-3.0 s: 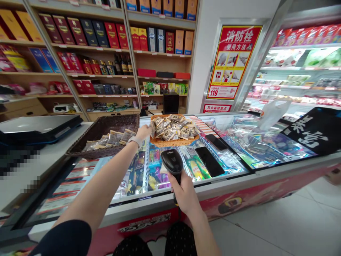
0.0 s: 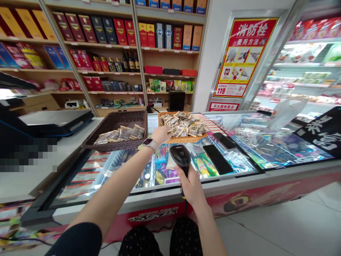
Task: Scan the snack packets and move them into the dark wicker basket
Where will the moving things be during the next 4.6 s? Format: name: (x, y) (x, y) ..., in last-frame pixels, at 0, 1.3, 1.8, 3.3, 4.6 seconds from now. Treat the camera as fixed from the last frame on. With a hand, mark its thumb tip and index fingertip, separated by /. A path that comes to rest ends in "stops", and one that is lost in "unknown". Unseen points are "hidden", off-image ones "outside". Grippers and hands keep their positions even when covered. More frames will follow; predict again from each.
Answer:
black handheld barcode scanner: (181, 157) (164, 160) (157, 164) (158, 163) (180, 155)
left hand: (171, 133)/(168, 131) (149, 153)/(144, 147) (146, 151)/(143, 147) (145, 150)/(142, 147) (163, 127)/(160, 124)
right hand: (177, 166)/(175, 165) (160, 169)/(160, 171) (153, 172)/(154, 175) (154, 172)/(156, 173) (177, 164)/(176, 164)

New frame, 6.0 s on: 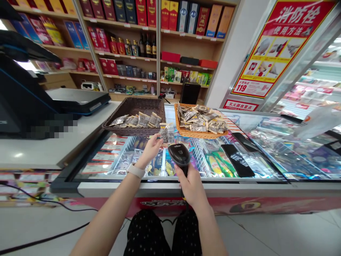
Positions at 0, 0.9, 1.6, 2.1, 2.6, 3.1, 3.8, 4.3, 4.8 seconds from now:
black handheld barcode scanner: (180, 156) (180, 156) (180, 154) (195, 153) (213, 156) (206, 155) (182, 159) stops
small gold-edged snack packet: (167, 133) (166, 133) (144, 116) hidden hidden hidden hidden hidden hidden
small gold-edged snack packet: hidden hidden hidden hidden hidden (188, 115) (170, 135) stops
left hand: (165, 139)/(164, 137) (165, 139)/(164, 138) (143, 119)/(139, 121) (177, 119)/(174, 116) (191, 127)/(192, 123) (186, 120)/(181, 120) (171, 143)/(166, 141) stops
right hand: (177, 165)/(175, 165) (176, 165)/(175, 164) (176, 164)/(173, 165) (193, 161)/(188, 161) (211, 163)/(205, 160) (204, 163)/(197, 160) (180, 166)/(177, 167) stops

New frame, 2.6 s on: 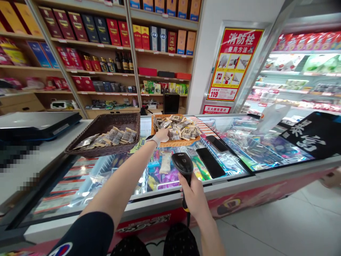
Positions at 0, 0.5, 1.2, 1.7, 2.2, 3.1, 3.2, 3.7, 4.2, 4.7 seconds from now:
black handheld barcode scanner: (183, 165) (175, 166) (153, 173) (154, 173) (155, 173) (154, 171) (153, 170) (160, 169) (179, 165) (163, 173)
small gold-edged snack packet: hidden (159, 128) (145, 150) (145, 150) (145, 149) (128, 132) (125, 129) hidden hidden hidden
small gold-edged snack packet: hidden hidden hidden hidden hidden hidden hidden hidden (157, 120) (145, 146)
left hand: (167, 138)/(169, 133) (158, 133)/(155, 133) (145, 158)/(142, 156) (144, 159)/(142, 156) (144, 158)/(142, 156) (129, 140)/(128, 139) (124, 136)/(123, 133) (140, 131)/(139, 129) (159, 122)/(159, 124) (142, 152)/(134, 147)
right hand: (180, 173)/(177, 170) (172, 175)/(169, 172) (149, 183)/(150, 182) (149, 182)/(151, 183) (149, 182)/(151, 182) (149, 181)/(150, 182) (148, 181)/(148, 181) (156, 180)/(154, 179) (176, 173)/(173, 172) (159, 183)/(157, 181)

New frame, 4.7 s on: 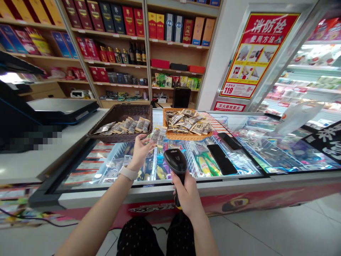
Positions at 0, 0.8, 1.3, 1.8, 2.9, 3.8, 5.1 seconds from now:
black handheld barcode scanner: (176, 162) (164, 163) (164, 163) (166, 155) (190, 154) (174, 158) (164, 169)
small gold-edged snack packet: (158, 137) (154, 141) (153, 141) (110, 113) hidden hidden hidden
small gold-edged snack packet: hidden hidden hidden hidden hidden (159, 133) (150, 149)
left hand: (155, 142)/(147, 136) (154, 150)/(149, 148) (153, 148)/(148, 147) (118, 107)/(113, 110) (188, 130)/(188, 123) (156, 134)/(154, 134) (145, 140)/(151, 141)
right hand: (172, 171)/(169, 170) (159, 172)/(160, 170) (159, 171)/(159, 172) (161, 165)/(159, 167) (186, 161)/(183, 162) (171, 166)/(168, 166) (161, 178)/(162, 185)

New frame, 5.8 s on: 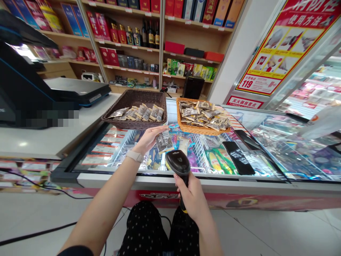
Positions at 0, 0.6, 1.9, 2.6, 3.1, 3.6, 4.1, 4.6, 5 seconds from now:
black handheld barcode scanner: (178, 164) (176, 165) (182, 144) (204, 152) (201, 150) (188, 155) (180, 159) stops
small gold-edged snack packet: hidden hidden hidden hidden (184, 119) (163, 130) (165, 132) stops
right hand: (175, 172)/(173, 173) (173, 172)/(171, 173) (179, 152)/(176, 156) (202, 160)/(195, 161) (197, 157)/(191, 160) (184, 164)/(181, 167) (177, 168)/(174, 172) (175, 166)/(172, 164) (176, 166)/(172, 167)

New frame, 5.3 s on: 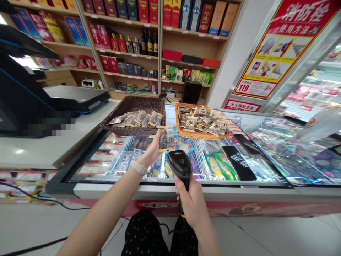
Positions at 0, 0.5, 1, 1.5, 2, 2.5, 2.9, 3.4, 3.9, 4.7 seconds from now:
black handheld barcode scanner: (180, 166) (184, 164) (189, 160) (204, 154) (208, 156) (184, 157) (183, 160) (171, 168) (173, 169) (168, 152)
small gold-edged snack packet: (166, 138) (136, 100) hidden hidden hidden hidden hidden hidden hidden hidden
small gold-edged snack packet: hidden hidden hidden hidden (186, 114) (166, 128) (161, 143) (158, 147) (158, 147) (123, 108)
left hand: (162, 130)/(173, 133) (135, 96)/(134, 103) unknown
right hand: (176, 175)/(173, 174) (181, 173)/(177, 176) (188, 169)/(182, 171) (202, 163)/(195, 165) (206, 164)/(198, 163) (181, 166)/(177, 166) (179, 168)/(176, 171) (168, 178)/(167, 179) (171, 178)/(169, 179) (163, 165)/(161, 169)

